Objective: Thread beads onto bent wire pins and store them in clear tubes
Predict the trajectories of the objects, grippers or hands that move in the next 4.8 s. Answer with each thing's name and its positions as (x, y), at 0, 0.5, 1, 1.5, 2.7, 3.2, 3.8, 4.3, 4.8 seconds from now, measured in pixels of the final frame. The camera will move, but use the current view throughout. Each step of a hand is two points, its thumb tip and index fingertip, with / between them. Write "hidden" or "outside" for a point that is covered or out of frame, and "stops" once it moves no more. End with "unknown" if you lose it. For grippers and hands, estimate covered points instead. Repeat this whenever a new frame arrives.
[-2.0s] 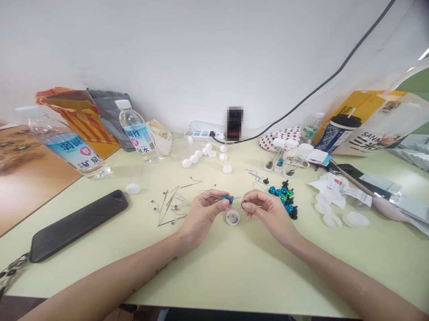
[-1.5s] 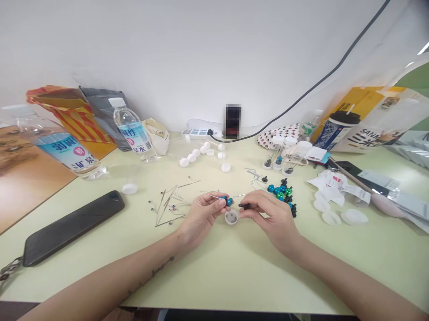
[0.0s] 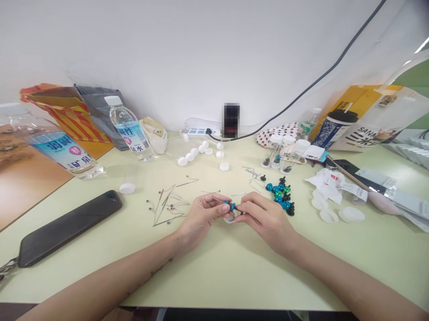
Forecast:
blue bead on a wire pin: (230, 205) (230, 206) (229, 208) (228, 205) (226, 200) (223, 197) (225, 200) (228, 204) (228, 204)
black screw base: (239, 210) (238, 211) (238, 210) (237, 205) (235, 202) (233, 199) (235, 203) (238, 207) (238, 208)
left hand: (231, 207)/(231, 204) (232, 211)/(230, 204) (230, 215)/(231, 207) (229, 211)/(229, 204) (227, 203)/(228, 199) (224, 200)/(224, 195) (226, 202)/(226, 197) (230, 206)/(230, 201) (229, 207)/(230, 201)
right hand: (241, 215)/(238, 217) (239, 215)/(237, 216) (237, 214)/(239, 210) (236, 210)/(236, 207) (238, 206)/(235, 199) (240, 209)/(235, 196) (243, 211)/(234, 200) (240, 215)/(237, 203) (242, 214)/(237, 203)

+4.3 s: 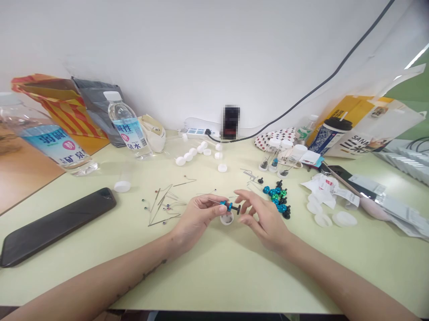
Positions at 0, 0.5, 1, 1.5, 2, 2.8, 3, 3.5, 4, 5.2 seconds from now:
right hand: (238, 216)/(235, 205) (240, 216)/(235, 205) (244, 217)/(244, 200) (239, 219)/(235, 206) (242, 218)/(234, 205) (242, 223)/(237, 203) (236, 224)/(235, 205) (242, 221)/(235, 209) (239, 221)/(236, 204) (239, 219)/(234, 202)

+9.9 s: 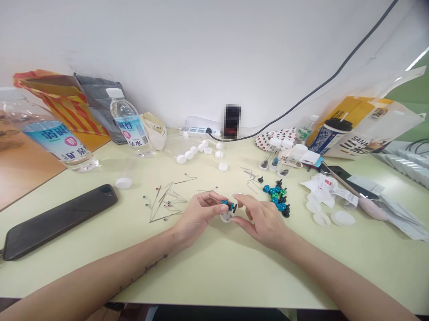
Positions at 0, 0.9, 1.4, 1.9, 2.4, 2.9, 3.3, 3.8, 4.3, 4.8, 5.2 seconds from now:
blue bead on a wire pin: (228, 205) (229, 207) (229, 209) (228, 204) (228, 206) (223, 197) (228, 205) (242, 176) (237, 181) (249, 172) (244, 179)
black screw base: (234, 208) (235, 211) (237, 211) (234, 207) (233, 209) (220, 192) (227, 186) (237, 176) (232, 182) (244, 172) (238, 180)
clear tube with white bottom: (223, 161) (223, 161) (223, 161) (223, 161) (223, 161) (223, 161) (223, 161) (223, 161) (219, 166) (218, 175) (226, 179)
left hand: (229, 208)/(227, 205) (231, 207)/(229, 213) (233, 213)/(226, 216) (229, 207)/(229, 205) (230, 211)/(229, 206) (224, 197)/(227, 198) (230, 203)/(236, 208) (227, 153)/(225, 155) (233, 171)/(232, 157) (221, 182)/(225, 174) (215, 183)/(222, 176)
right hand: (236, 217)/(234, 200) (236, 216)/(230, 204) (236, 215)/(236, 216) (233, 213)/(230, 211) (234, 211)/(232, 220) (241, 205)/(239, 217) (251, 181)/(239, 173) (265, 174)/(260, 175) (262, 176)/(256, 178) (275, 168)/(269, 173) (267, 172)/(261, 178)

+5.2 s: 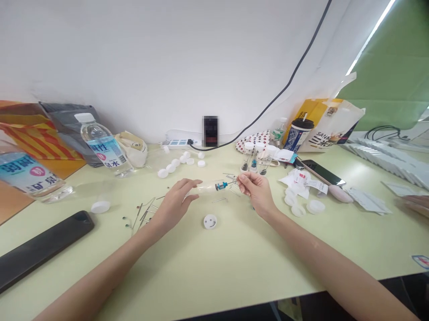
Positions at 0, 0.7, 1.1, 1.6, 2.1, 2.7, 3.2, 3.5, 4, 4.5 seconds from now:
blue bead on a wire pin: (222, 185) (210, 187) (209, 189) (206, 194) (203, 187) (200, 192) (199, 201) (190, 191) (193, 197) (190, 198)
black screw base: (217, 187) (206, 187) (204, 188) (201, 194) (198, 189) hidden hidden hidden (193, 201) (186, 200)
clear tube with white bottom: (211, 187) (213, 188) (214, 189) (212, 195) (211, 182) (211, 185) (210, 198) (194, 179) (194, 186) (203, 190)
left hand: (196, 193)/(203, 185) (194, 194)/(202, 185) (195, 194)/(204, 185) (199, 197)/(208, 188) (199, 192)/(203, 182) (200, 194)/(204, 183) (206, 202)/(213, 192) (192, 185)/(196, 183) (197, 192)/(193, 185) (205, 197)/(205, 190)
right hand: (241, 176)/(238, 182) (233, 191)/(226, 192) (233, 191)/(226, 188) (231, 196)/(220, 194) (236, 189)/(228, 179) (232, 192)/(223, 185) (224, 209)/(214, 200) (239, 183)/(238, 170) (241, 192)/(240, 195) (242, 190)/(239, 193)

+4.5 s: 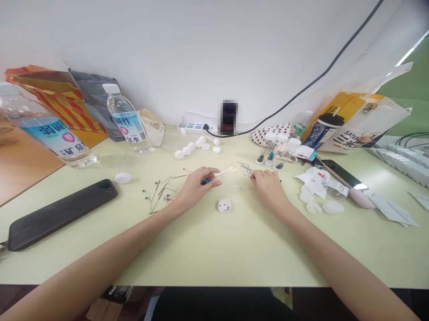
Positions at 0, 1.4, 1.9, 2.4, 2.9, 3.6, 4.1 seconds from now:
blue bead on a wire pin: (206, 180) (209, 181) (207, 180) (213, 186) (213, 187) (216, 176) (248, 154)
black screw base: (202, 182) (209, 183) hidden hidden hidden hidden (247, 157)
clear tube with white bottom: (218, 175) (209, 171) (218, 174) (229, 183) (228, 184) (222, 164) (248, 146)
white tube cap: (306, 190) (305, 186) (273, 166) (247, 180) (245, 181) (230, 148) (250, 131)
left hand: (221, 181)/(221, 174) (213, 172)/(210, 169) (220, 181)/(221, 173) (226, 189)/(231, 176) (226, 189)/(231, 177) (224, 166)/(225, 163) (250, 148)/(248, 143)
right hand: (257, 180)/(253, 183) (301, 184)/(303, 187) (272, 171)/(268, 160) (246, 189)/(245, 168) (245, 189)/(241, 176) (256, 188)/(260, 166) (241, 204)/(235, 191)

